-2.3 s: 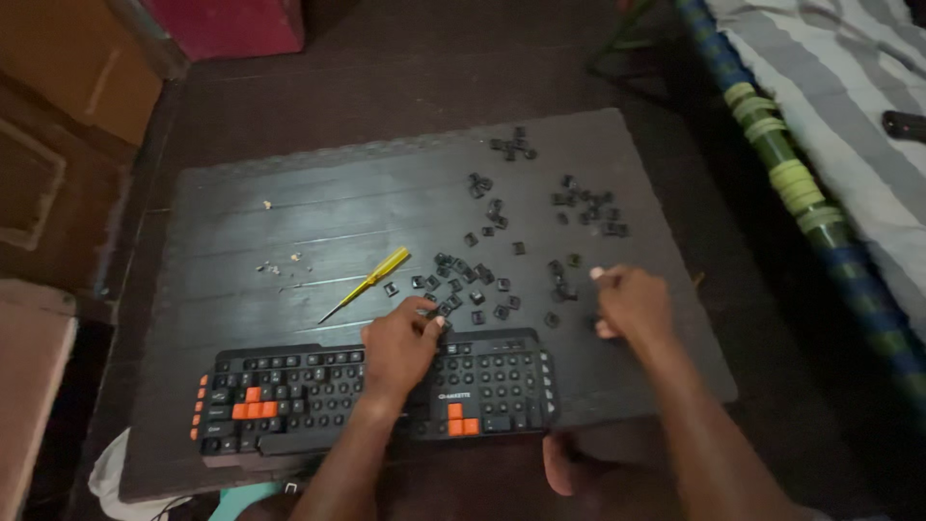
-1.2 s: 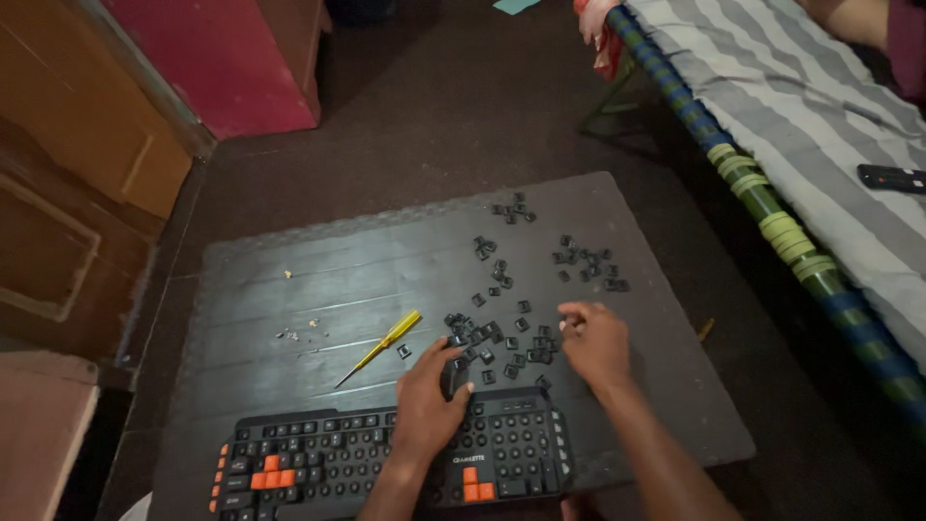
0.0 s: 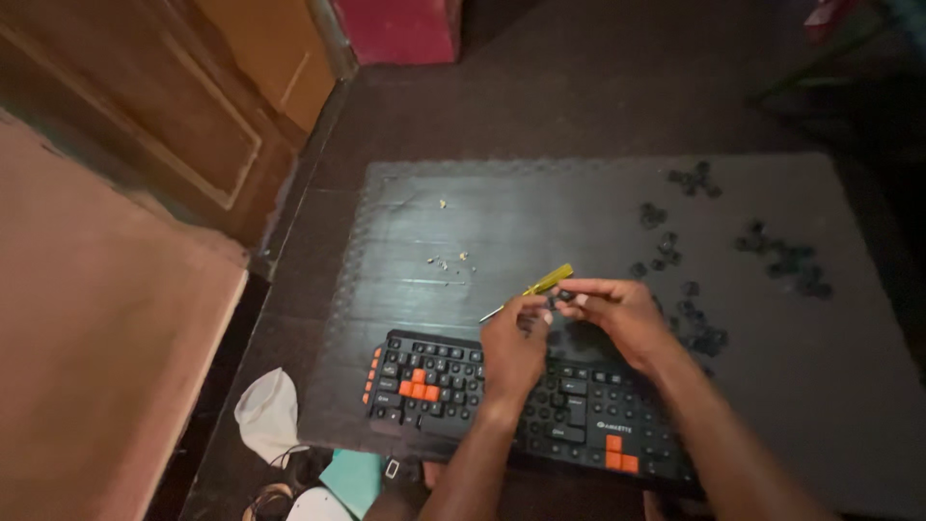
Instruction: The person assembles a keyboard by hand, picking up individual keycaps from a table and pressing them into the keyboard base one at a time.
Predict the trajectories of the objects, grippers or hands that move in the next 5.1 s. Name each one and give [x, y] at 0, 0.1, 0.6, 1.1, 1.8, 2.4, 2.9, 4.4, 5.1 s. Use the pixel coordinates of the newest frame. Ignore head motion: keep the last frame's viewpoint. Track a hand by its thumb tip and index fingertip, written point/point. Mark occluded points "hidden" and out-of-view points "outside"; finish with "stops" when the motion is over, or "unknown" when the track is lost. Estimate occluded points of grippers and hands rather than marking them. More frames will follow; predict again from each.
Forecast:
black keycap: [564, 295] [548, 298] [534, 308] [603, 334] [618, 370] [616, 367] [614, 363] hidden hidden
left hand: [547, 315]/[541, 299] [542, 313]/[537, 297] [528, 310]/[523, 303] [571, 338]/[564, 329] [606, 360]/[603, 347] [607, 355]/[602, 346] [614, 372]/[605, 349] [611, 341]/[605, 328] [587, 334]/[583, 328]
right hand: [581, 295]/[566, 283] [562, 301]/[550, 288] [539, 310]/[531, 297] [608, 339]/[602, 330] [628, 370]/[619, 360] [628, 369]/[620, 364] [627, 366]/[626, 358] [718, 308]/[761, 252] [705, 291]/[710, 283]

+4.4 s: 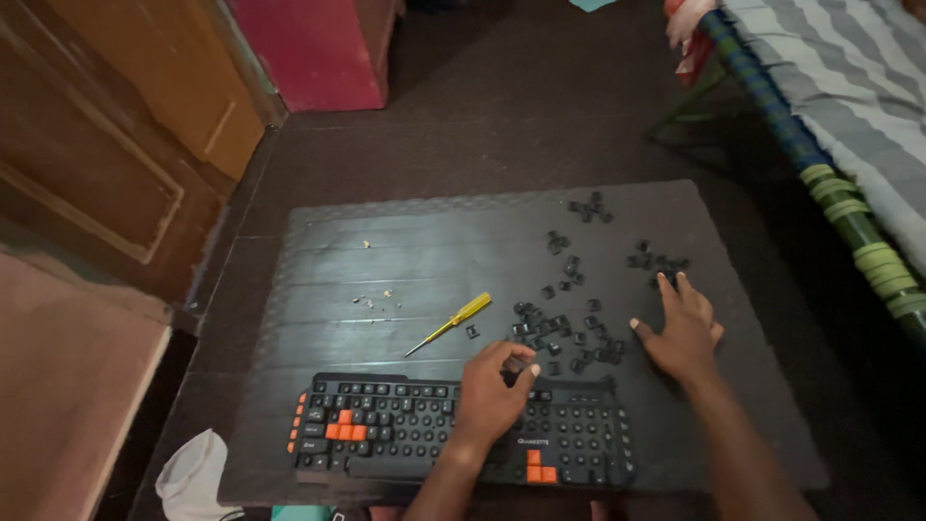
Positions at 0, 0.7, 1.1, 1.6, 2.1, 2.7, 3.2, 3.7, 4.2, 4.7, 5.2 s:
black keycap: hidden [625, 314] [534, 319] [497, 333] [484, 338] [398, 366] [378, 382] [373, 386] stops
left hand: [535, 368]/[529, 355] [513, 363]/[509, 358] [507, 362]/[503, 349] [492, 346]/[488, 333] [484, 347]/[479, 338] [353, 364]/[345, 356] [365, 388]/[348, 374] [361, 388]/[348, 377] [357, 391]/[354, 385] [359, 391]/[359, 389] [366, 387]/[356, 390]
right hand: [635, 328]/[664, 275] [620, 314]/[623, 305] [538, 320]/[535, 310] [508, 325]/[499, 325] [496, 342]/[487, 334] [403, 370]/[404, 358] [383, 380]/[387, 371] [383, 383]/[389, 374] [384, 383]/[392, 375] [381, 384]/[383, 375] [376, 381]/[382, 379]

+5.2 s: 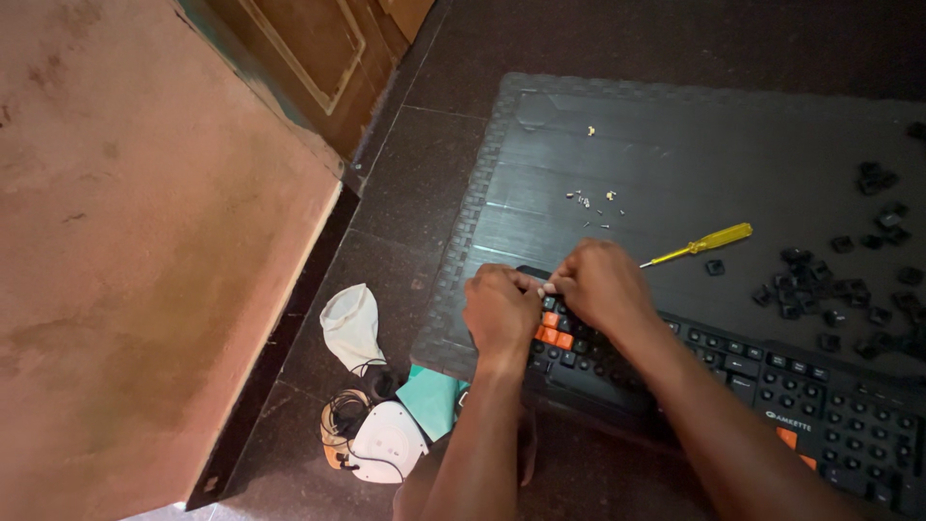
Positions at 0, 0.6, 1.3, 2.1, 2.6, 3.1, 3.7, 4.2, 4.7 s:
black keycap: hidden hidden hidden hidden hidden [843, 260] [701, 263] [685, 271] [640, 285]
left hand: [542, 286]/[530, 287] [534, 274]/[530, 269] [764, 311]/[760, 284] [791, 339]/[798, 291] [782, 325]/[788, 283] [766, 308]/[769, 274] [698, 274]/[689, 263] [680, 269]/[673, 265] [637, 276]/[631, 263]
right hand: [550, 283]/[555, 283] [577, 253]/[585, 258] [820, 276]/[812, 244] [847, 274]/[872, 239] [833, 275]/[825, 243] [850, 263]/[841, 248] [714, 267]/[700, 247] [683, 280]/[670, 255] [650, 292]/[640, 282]

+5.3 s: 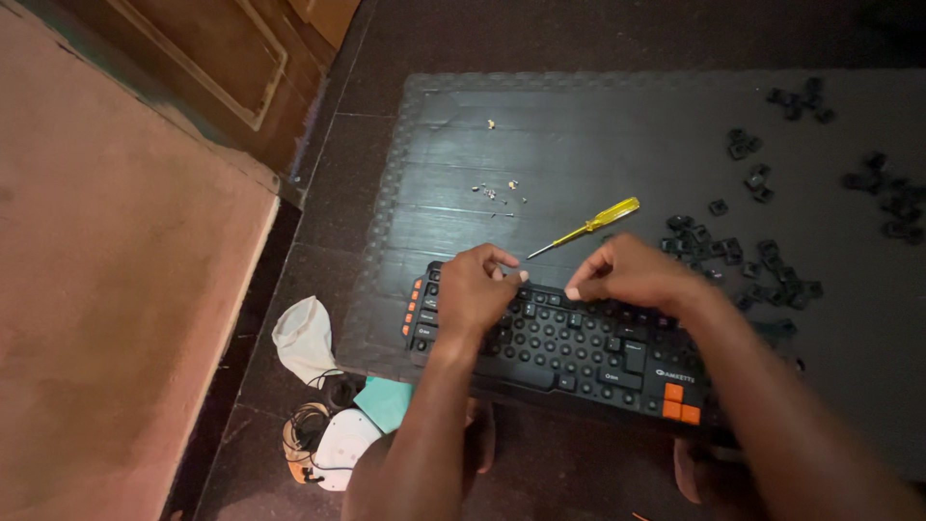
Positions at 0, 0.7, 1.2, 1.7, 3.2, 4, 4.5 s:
left hand: [522, 276]/[510, 268] [571, 307]/[560, 285] [567, 306]/[561, 290] [578, 299]/[566, 284] [631, 265]/[633, 239] [639, 267]/[640, 244] [708, 177]/[694, 123]
right hand: [570, 293]/[568, 288] [584, 312]/[589, 302] [582, 311]/[599, 300] [591, 278]/[609, 287] [789, 227]/[796, 205] [700, 247]/[733, 187] [787, 240]/[819, 198]

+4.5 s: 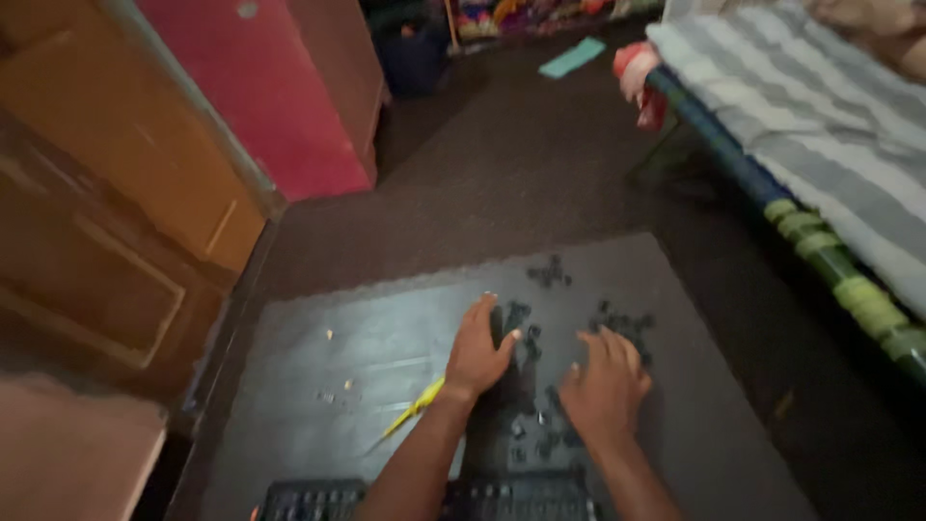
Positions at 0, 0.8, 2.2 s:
small bunch of black keycaps: [550, 272] [592, 313] [532, 381]
large bunch of black keycaps: [622, 324] [625, 341] [566, 368]
left hand: [515, 333]/[492, 294] [560, 336]/[578, 315] [515, 431]/[505, 377]
right hand: [577, 373]/[584, 336] [606, 366]/[634, 306] [601, 354]/[597, 333]

